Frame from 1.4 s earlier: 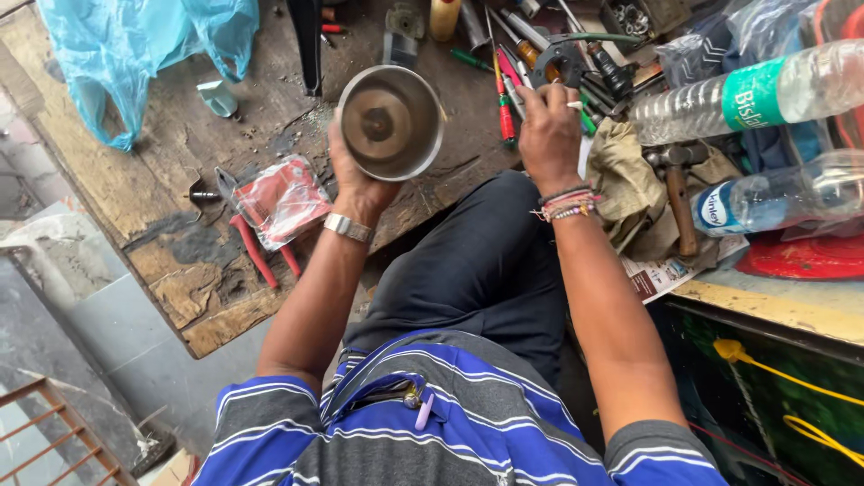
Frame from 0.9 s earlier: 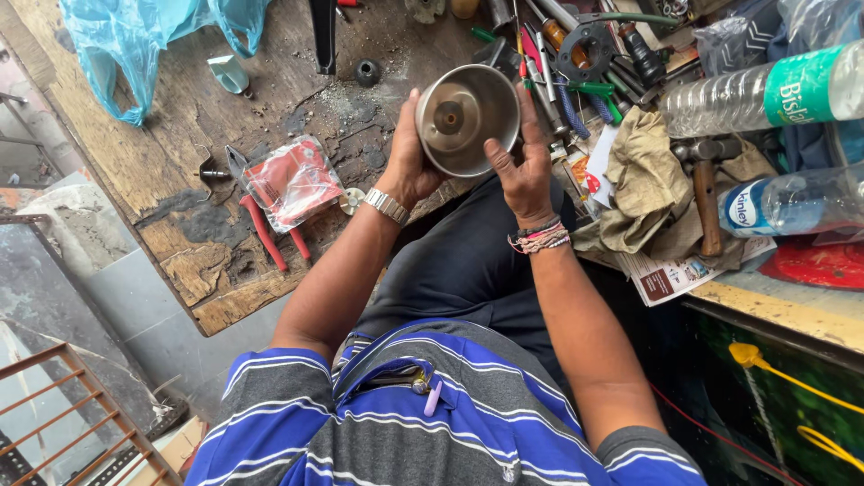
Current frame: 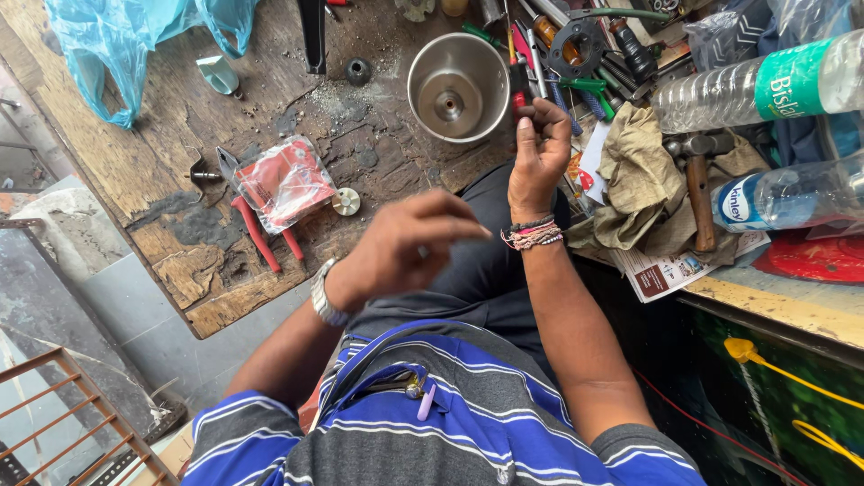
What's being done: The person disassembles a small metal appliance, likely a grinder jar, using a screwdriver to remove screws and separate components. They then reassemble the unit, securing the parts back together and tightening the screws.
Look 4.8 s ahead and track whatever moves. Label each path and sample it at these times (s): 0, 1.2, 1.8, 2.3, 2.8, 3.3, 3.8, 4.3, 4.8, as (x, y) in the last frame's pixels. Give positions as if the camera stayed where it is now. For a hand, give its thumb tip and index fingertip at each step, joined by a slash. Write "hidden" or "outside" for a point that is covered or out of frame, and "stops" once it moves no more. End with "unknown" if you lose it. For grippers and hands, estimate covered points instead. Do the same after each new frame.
grinder blade with shaft: (201, 175) (201, 175) (200, 175) (185, 143) (422, 158) (428, 167) (423, 167) (472, 79) hidden
left hand: (439, 250)/(482, 237) (292, 72)/(291, 53) (190, 163)/(167, 158) (193, 140)/(180, 130) (424, 163)/(424, 152) (419, 168)/(429, 156) (411, 165)/(412, 156) (454, 84)/(459, 72) (461, 77)/(457, 76)
right hand: (527, 119)/(537, 102) (523, 113)/(529, 95) (520, 112)/(525, 94) (520, 111)/(520, 98) (432, 172)/(434, 150) (432, 176)/(431, 158) stops

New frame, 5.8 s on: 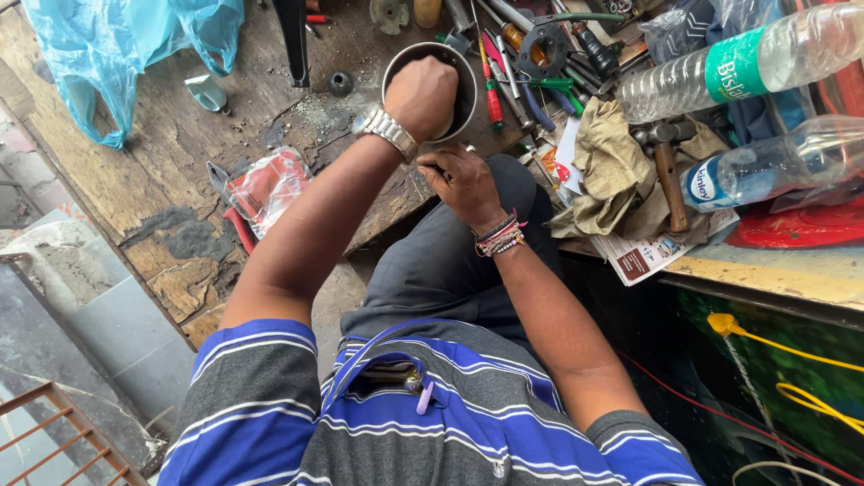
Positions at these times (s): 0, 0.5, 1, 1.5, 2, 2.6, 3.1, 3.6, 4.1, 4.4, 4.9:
steel grinder jar with black handle: (443, 93) (431, 92) (462, 126) (441, 117) (440, 130) (439, 127) (456, 114) (417, 175) (416, 144) (424, 149) (420, 159)
grinder blade with shaft: hidden (425, 103) (462, 122) hidden hidden (374, 121) (351, 148) stops
left hand: (444, 96)/(438, 93) (411, 74)/(390, 48) (420, 95)/(416, 69) (445, 127)/(435, 116) (444, 150)/(434, 117) (388, 134)/(378, 113) (340, 144)/(343, 130) (396, 121)/(429, 133) (371, 100)/(413, 104) (380, 103)/(415, 110) (381, 117)/(414, 120)
right hand: (420, 169)/(423, 160) (434, 156)/(438, 151) (502, 104)/(468, 97) (500, 103)/(467, 99) (482, 112)/(464, 99) (497, 110)/(480, 98) (519, 102)/(483, 90) (466, 112)/(446, 103) (542, 99)/(549, 85) (580, 71)/(582, 61) (597, 68)/(600, 62)

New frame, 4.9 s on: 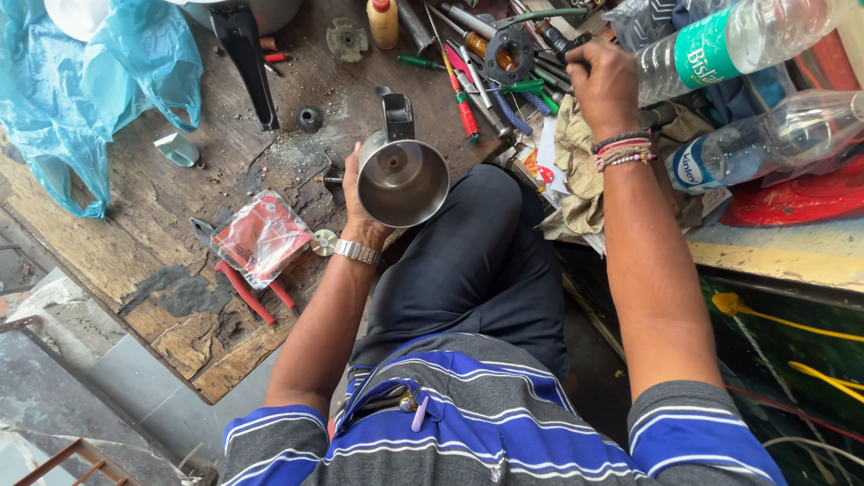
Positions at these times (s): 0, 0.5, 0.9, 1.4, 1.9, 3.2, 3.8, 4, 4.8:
steel grinder jar with black handle: (402, 180) (404, 177) (405, 181) (407, 187) (422, 151) (399, 152) stops
left hand: (357, 143)/(391, 141) (358, 142)/(395, 140) (358, 144)/(399, 142) (360, 146)/(399, 145) (365, 132)/(407, 128) (306, 167)/(299, 165) (231, 190)/(222, 179) (265, 183)/(260, 172) (431, 191)/(367, 147)
right hand: (568, 61)/(570, 54) (529, 93)/(527, 79) (527, 95)/(527, 88) (480, 103)/(480, 82) (463, 127)/(451, 111) (461, 140)/(459, 124) stops

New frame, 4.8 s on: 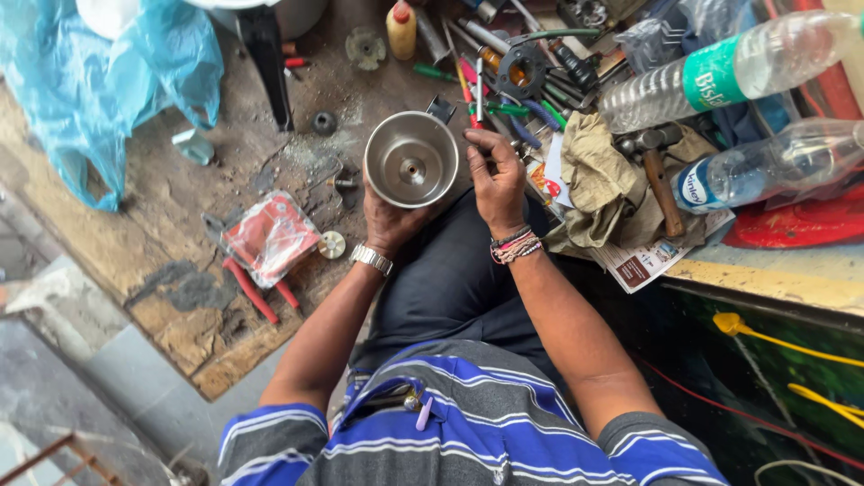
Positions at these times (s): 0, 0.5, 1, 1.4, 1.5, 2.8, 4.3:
beige cloth rag: (599, 178) (599, 178) (599, 178) (599, 178) (599, 178) (606, 210) (612, 192)
right hand: (469, 149)/(469, 136) (483, 23)/outside unknown

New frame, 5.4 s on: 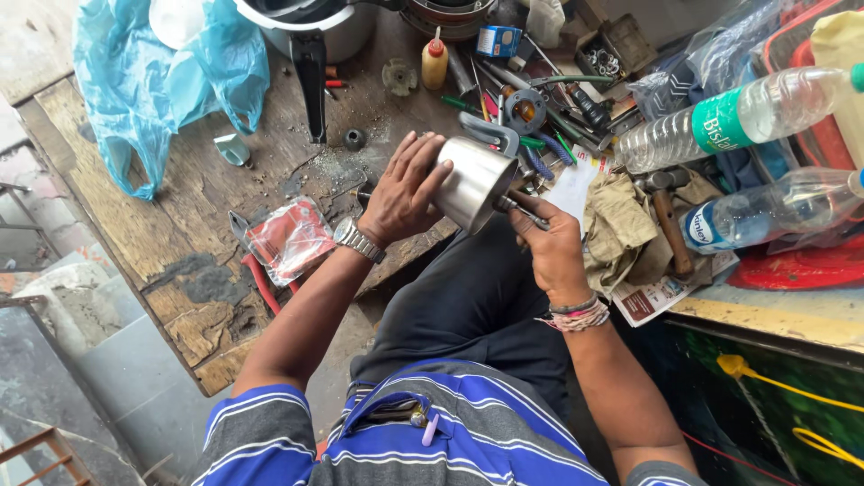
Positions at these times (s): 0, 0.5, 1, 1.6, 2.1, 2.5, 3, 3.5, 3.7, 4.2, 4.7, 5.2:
steel grinder jar with black handle: (471, 182) (447, 168) (455, 154) (486, 178) (444, 185) (460, 167) (472, 154) (464, 163) (472, 168) (439, 190) (450, 171) (441, 149)
metal T-handle socket wrench: (518, 209) (489, 215) (510, 201) (500, 260) (472, 254) (513, 208) (520, 203) (514, 208) (527, 203) (472, 250) (485, 231) (475, 177)
left hand: (448, 203)/(449, 154) (390, 123)/(419, 115) (421, 102)/(438, 90) (426, 143)/(441, 117) (396, 131)/(428, 104) (390, 113)/(419, 104) (407, 113)/(428, 91) (390, 118)/(422, 105) (393, 131)/(428, 125) (405, 135)/(423, 87) (394, 119)/(427, 115) (378, 108)/(406, 102)
right hand: (510, 211)/(510, 192) (482, 226)/(485, 200) (504, 208)/(493, 186) (515, 230)/(503, 207) (470, 243)/(466, 218) (487, 224)/(490, 199) (499, 218)/(505, 194) (489, 221)/(492, 200) (502, 218)/(502, 196) (460, 248)/(455, 214) (503, 223)/(459, 207) (465, 235)/(453, 231)

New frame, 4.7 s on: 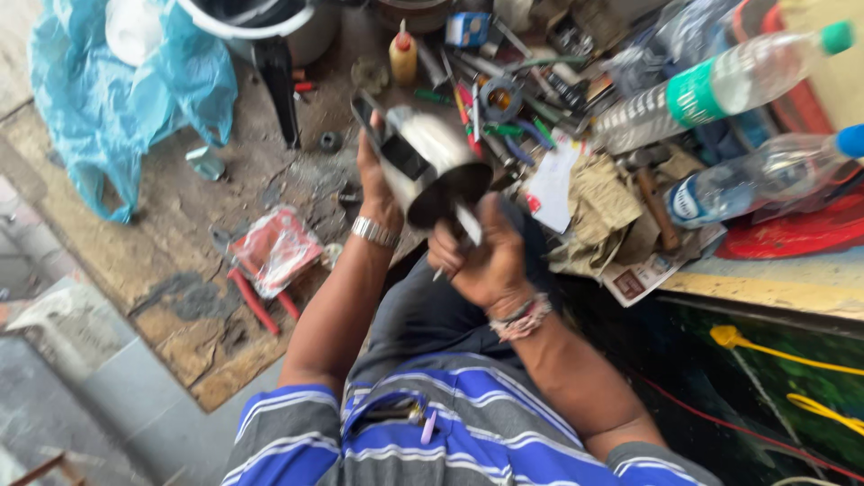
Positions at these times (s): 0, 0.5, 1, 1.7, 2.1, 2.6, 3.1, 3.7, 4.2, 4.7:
steel grinder jar with black handle: (431, 165) (420, 143) (427, 160) (426, 170) (430, 170) (449, 169) (422, 196) (412, 147) (415, 152) (432, 173)
metal T-handle socket wrench: (467, 224) (453, 170) (476, 212) (473, 202) (470, 219) (484, 224) (461, 261) (438, 161) (449, 172) (466, 203)
left hand: (368, 116)/(402, 110) (351, 107)/(379, 98) (361, 116)/(395, 97) (386, 108)/(403, 121) (367, 133)/(392, 90) (383, 149)/(400, 87) (364, 155)/(403, 69) (350, 110)/(383, 108) (357, 105)/(387, 108) (382, 106)/(392, 113)
right hand: (483, 214)/(439, 201) (449, 229)/(436, 226) (481, 189)/(457, 186) (461, 216)/(451, 191) (460, 216)/(444, 195) (487, 212)/(464, 197) (468, 224)/(444, 231) (481, 192)/(507, 141) (454, 179)/(454, 159) (472, 232)/(459, 200)

